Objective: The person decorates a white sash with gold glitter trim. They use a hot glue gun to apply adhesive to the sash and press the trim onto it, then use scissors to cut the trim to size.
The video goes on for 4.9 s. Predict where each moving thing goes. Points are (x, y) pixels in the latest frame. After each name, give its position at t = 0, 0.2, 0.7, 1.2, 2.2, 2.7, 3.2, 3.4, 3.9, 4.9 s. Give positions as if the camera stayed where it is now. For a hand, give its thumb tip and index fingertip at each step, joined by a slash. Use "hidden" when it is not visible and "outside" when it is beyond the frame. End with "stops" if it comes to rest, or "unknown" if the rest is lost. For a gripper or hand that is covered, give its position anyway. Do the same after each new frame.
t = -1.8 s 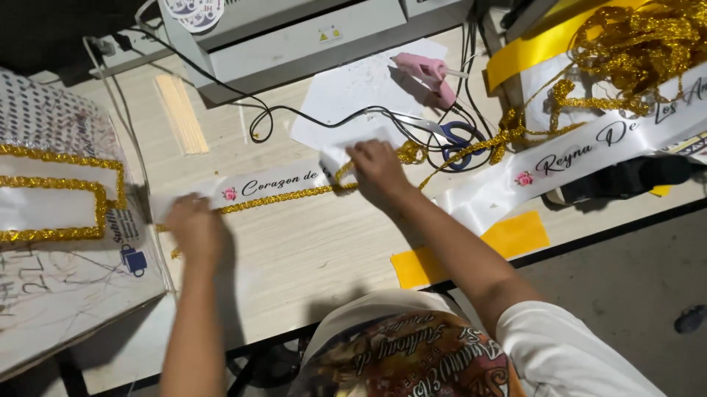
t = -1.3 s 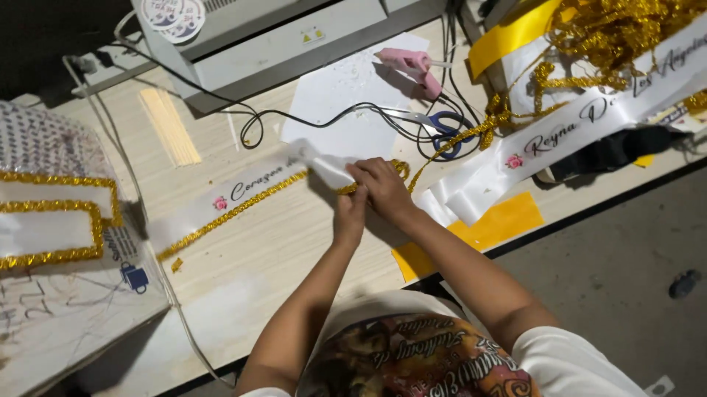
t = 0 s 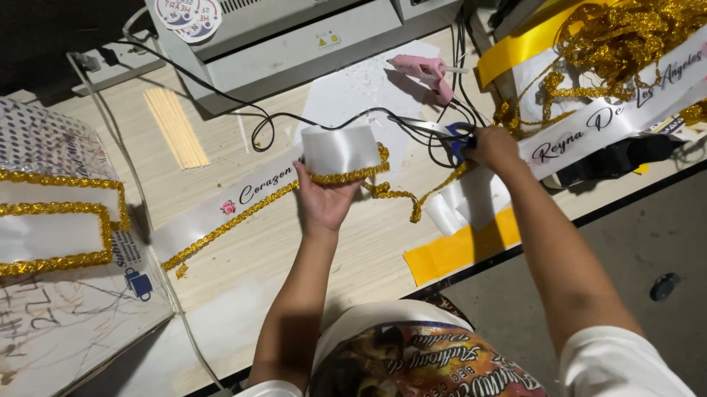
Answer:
blue-handled scissors: (447, 136) (464, 145) (495, 151) (471, 149) (452, 209) (413, 203) (413, 196) stops
gold glitter trim strand: (400, 195) (403, 195) (418, 192) (416, 190) (418, 192) (426, 193) stops
left hand: (293, 160)/(322, 143) (300, 159)/(324, 144) (321, 155)/(343, 138) (351, 149)/(376, 136) (376, 147)/(377, 153) (377, 145)/(377, 137) (384, 147)/(394, 172) (385, 145)/(398, 151) (390, 148)/(394, 162) (396, 153)/(398, 173)
right hand: (467, 151)/(479, 139) (481, 162)/(486, 149) (517, 166)/(511, 149) (444, 183)/(452, 163) (447, 247)/(442, 216) (432, 246)/(399, 224) (432, 240)/(398, 213) (433, 241)/(397, 214) (430, 241)/(401, 220) (430, 232)/(401, 218)

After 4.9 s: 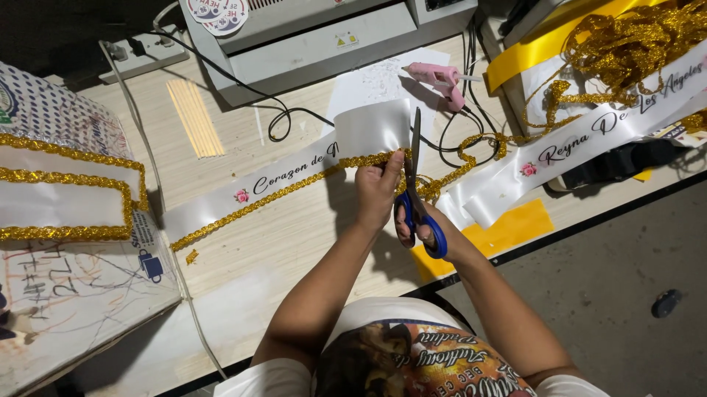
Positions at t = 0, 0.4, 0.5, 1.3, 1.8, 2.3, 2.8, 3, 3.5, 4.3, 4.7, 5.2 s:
white "Corazon de Maria" sash: (316, 159) (318, 158) (320, 160) (389, 175) (391, 148) (411, 150) (411, 156) (408, 157) (402, 162) stops
blue-handled scissors: (412, 195) (417, 190) (434, 185) (489, 180) stops
gold glitter trim strand: (429, 190) (423, 190) (423, 190) (423, 190) (423, 190) (423, 190) (381, 210) (348, 250) (323, 269) (328, 258) (300, 261) (332, 220)
left hand: (400, 156)/(401, 175) (404, 155)/(406, 178) (397, 157)/(402, 169) (564, 225)/(559, 230) (285, 245)/(308, 229) (255, 170)/(256, 171) (256, 175)/(255, 174) (251, 168)/(246, 174) (347, 247)/(351, 238) (319, 254)/(319, 228) (331, 248)/(339, 232) (258, 220)/(260, 212)
right hand: (430, 231)/(402, 220) (428, 226)/(404, 213) (425, 210)/(423, 197) (378, 139)/(380, 120) (484, 139)/(476, 120) (459, 149)/(455, 133) (415, 213)/(409, 203) (405, 239)/(395, 234) (364, 229)/(365, 223) (374, 262)/(376, 262) (360, 217)/(359, 218) (478, 191)/(480, 193)

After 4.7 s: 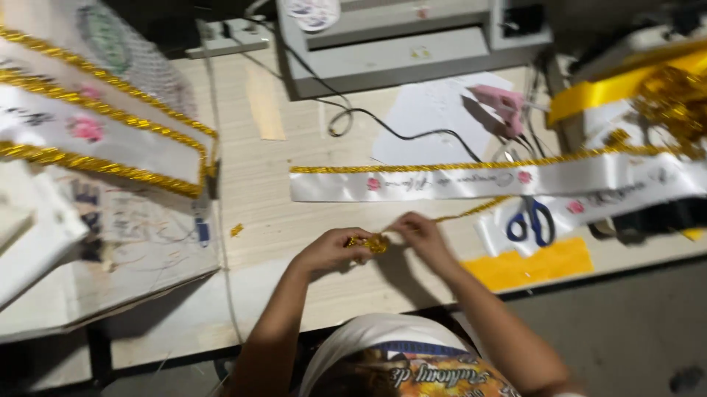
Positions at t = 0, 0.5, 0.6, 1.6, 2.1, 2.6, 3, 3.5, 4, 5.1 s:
gold glitter trim strand: (376, 243) (409, 214) (403, 230) (408, 201) (412, 212) (426, 211) (431, 209) (427, 207) (425, 209) (412, 203)
left hand: (367, 251)/(374, 238) (298, 212)/(300, 206) (303, 215)/(306, 210) (302, 226)/(302, 222) (289, 212)/(290, 203) (293, 208)/(291, 202) (297, 200)/(292, 195) (306, 213)/(302, 209) (316, 227)/(315, 225) (305, 228)/(302, 225)
right hand: (397, 227)/(395, 228) (510, 226)/(510, 228) (496, 230)/(502, 223) (472, 187)/(466, 190) (515, 220)/(509, 219) (524, 215)/(521, 221) (541, 208)/(543, 211) (541, 181)/(553, 175) (504, 120)/(510, 119) (613, 60)/(599, 55)

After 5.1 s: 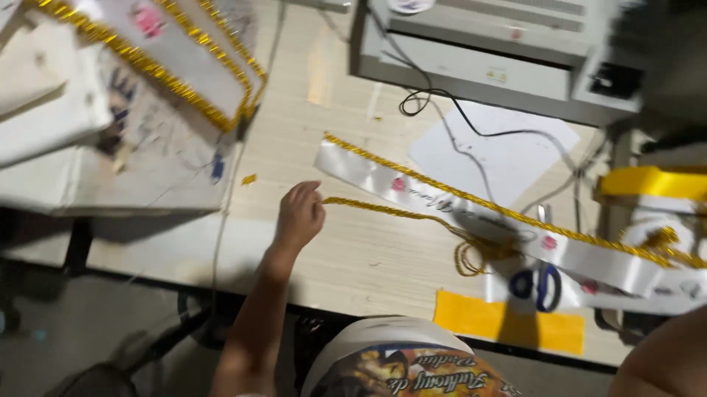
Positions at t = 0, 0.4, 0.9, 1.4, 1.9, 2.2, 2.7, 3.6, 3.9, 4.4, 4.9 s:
pink hot glue gun: hidden (382, 146) (354, 145) (340, 151) (331, 152) (330, 151) (332, 151) (342, 155) (351, 158) (367, 164) (377, 170)
gold glitter trim strand: (431, 218) (420, 223) (407, 218) stops
left hand: (316, 201)/(315, 198) (318, 191)/(316, 184) (295, 183)/(296, 175) (320, 153)/(301, 148) (320, 156)/(303, 145) (319, 156)/(303, 145) (320, 157)/(303, 144) (322, 159)/(302, 144) (323, 158)/(302, 145) (323, 159)/(303, 147) (319, 160)/(298, 151)
right hand: (696, 158)/(682, 147) (397, 158)/(397, 156) (366, 157)/(368, 152) (355, 164)/(361, 158) (348, 166)/(359, 163) (347, 166)/(359, 163) (347, 166)/(360, 161) (359, 168)/(369, 163) (367, 171)/(377, 164) (382, 176)/(393, 170) (389, 182)/(399, 174)

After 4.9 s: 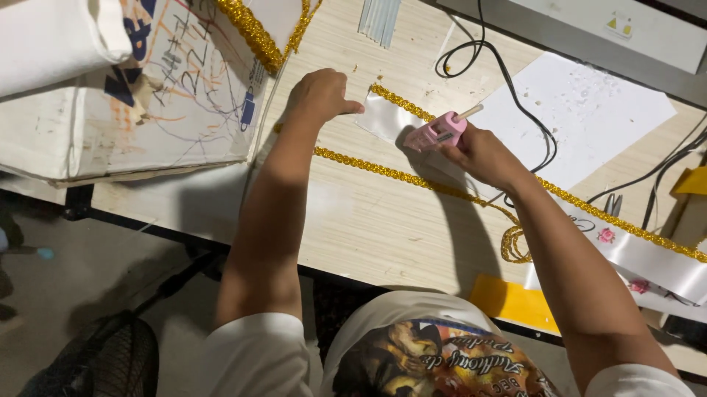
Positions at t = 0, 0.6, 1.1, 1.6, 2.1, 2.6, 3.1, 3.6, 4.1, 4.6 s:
pink hot glue gun: (439, 133) (450, 161) (703, 114) (652, 114) stops
gold glitter trim strand: (442, 189) (442, 189) (442, 189) (442, 189) (448, 192) (460, 201) (479, 210) stops
left hand: (361, 113)/(338, 99) (361, 115)/(338, 101) (351, 113)/(336, 107) (302, 134)/(299, 129) (318, 159)/(313, 153) (327, 156)/(324, 146) (349, 124)/(344, 114) (351, 122)/(345, 104) (375, 150)/(373, 134) (379, 161)/(379, 136)
right hand: (442, 148)/(452, 139) (451, 175)/(458, 160) (670, 131)/(681, 120) (626, 168)/(647, 154) (363, 172)/(361, 165) (402, 182)/(399, 178) (430, 166)/(432, 164) stops

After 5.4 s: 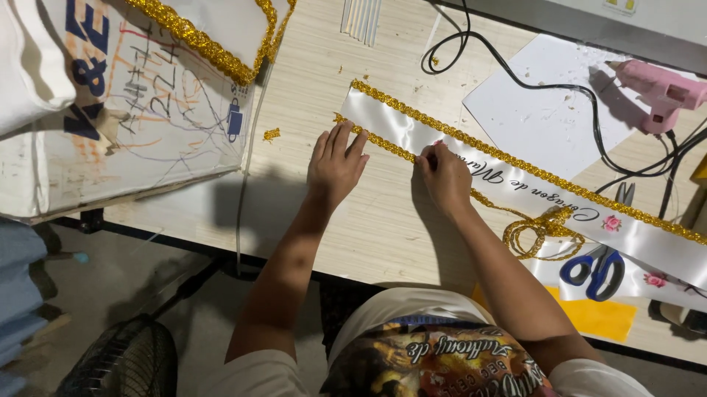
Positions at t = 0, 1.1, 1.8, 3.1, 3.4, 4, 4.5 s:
gold glitter trim strand: (478, 196) (471, 191) (462, 184) (475, 195) (477, 196) (466, 188) (458, 183)
left hand: (366, 157)/(363, 134) (370, 141)/(353, 126) (359, 151)/(353, 134) (354, 149)/(351, 134) (348, 145)/(349, 135) (329, 138)/(333, 119) (327, 136)/(331, 116)
right hand: (418, 157)/(427, 158) (416, 168)/(401, 154) (378, 169)/(375, 146) (419, 183)/(414, 163) (418, 183)/(407, 161) (405, 166)/(388, 145) (352, 155)/(347, 127)

